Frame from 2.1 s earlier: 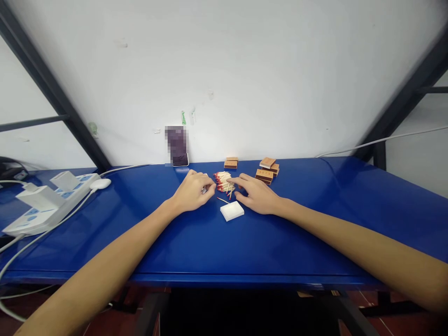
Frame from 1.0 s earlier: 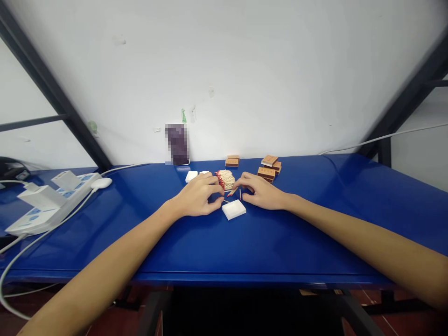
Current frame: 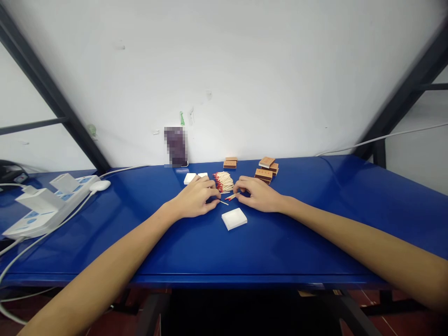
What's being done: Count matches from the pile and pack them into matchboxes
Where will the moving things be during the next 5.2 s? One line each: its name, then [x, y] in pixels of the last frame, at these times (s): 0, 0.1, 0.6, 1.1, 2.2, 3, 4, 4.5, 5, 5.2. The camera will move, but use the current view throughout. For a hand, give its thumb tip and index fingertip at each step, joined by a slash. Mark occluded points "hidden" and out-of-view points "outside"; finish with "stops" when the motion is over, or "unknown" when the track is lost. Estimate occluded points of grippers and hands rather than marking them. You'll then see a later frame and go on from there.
left hand: [218, 201]/[218, 201] [216, 202]/[216, 203] [214, 200]/[212, 201] [218, 197]/[224, 197] [220, 200]/[220, 201] [221, 199]/[222, 200] [234, 233]/[221, 216] [217, 195]/[214, 195] [215, 195]/[218, 193] [215, 196]/[219, 195]

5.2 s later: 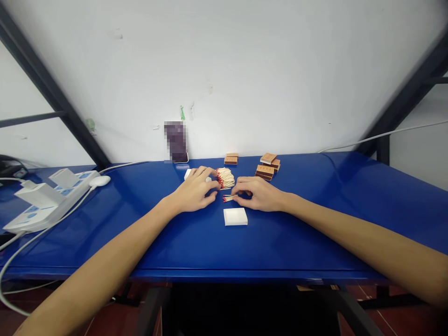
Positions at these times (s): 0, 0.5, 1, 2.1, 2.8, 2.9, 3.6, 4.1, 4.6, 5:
right hand: [235, 198]/[233, 200] [234, 200]/[232, 202] [233, 193]/[228, 188] [233, 193]/[227, 187] [235, 191]/[228, 183] [234, 191]/[228, 183] [235, 192]/[228, 188] [235, 191]/[230, 187] [236, 190]/[230, 182] [235, 192]/[229, 188]

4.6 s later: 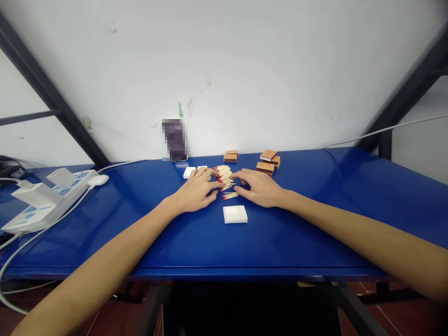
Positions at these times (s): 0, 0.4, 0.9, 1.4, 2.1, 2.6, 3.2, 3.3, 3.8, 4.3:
right hand: [236, 188]/[230, 179] [235, 189]/[229, 186] [236, 189]/[230, 188] [236, 190]/[229, 189] [238, 189]/[229, 186] [237, 191]/[229, 190] stops

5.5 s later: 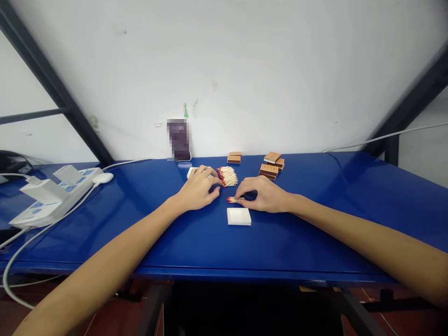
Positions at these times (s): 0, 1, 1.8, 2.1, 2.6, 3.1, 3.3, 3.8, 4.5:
right hand: [237, 201]/[234, 202] [240, 187]/[231, 183] [240, 188]/[229, 181] [239, 189]/[229, 183] [239, 189]/[230, 185] [239, 188]/[231, 189] [239, 188]/[232, 190] [240, 190]/[230, 193] [240, 191]/[231, 194]

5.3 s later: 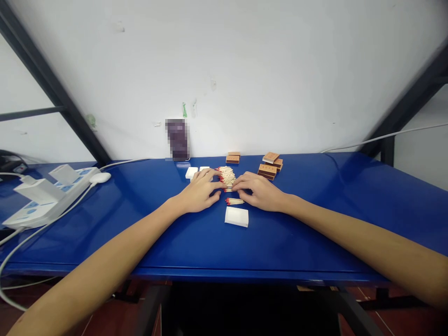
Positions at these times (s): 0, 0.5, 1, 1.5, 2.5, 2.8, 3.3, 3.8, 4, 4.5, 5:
right hand: [239, 190]/[230, 194] [239, 191]/[230, 194] [238, 191]/[228, 193] [234, 195]/[230, 197] [239, 185]/[228, 182] [239, 184]/[229, 179] [239, 186]/[229, 185] stops

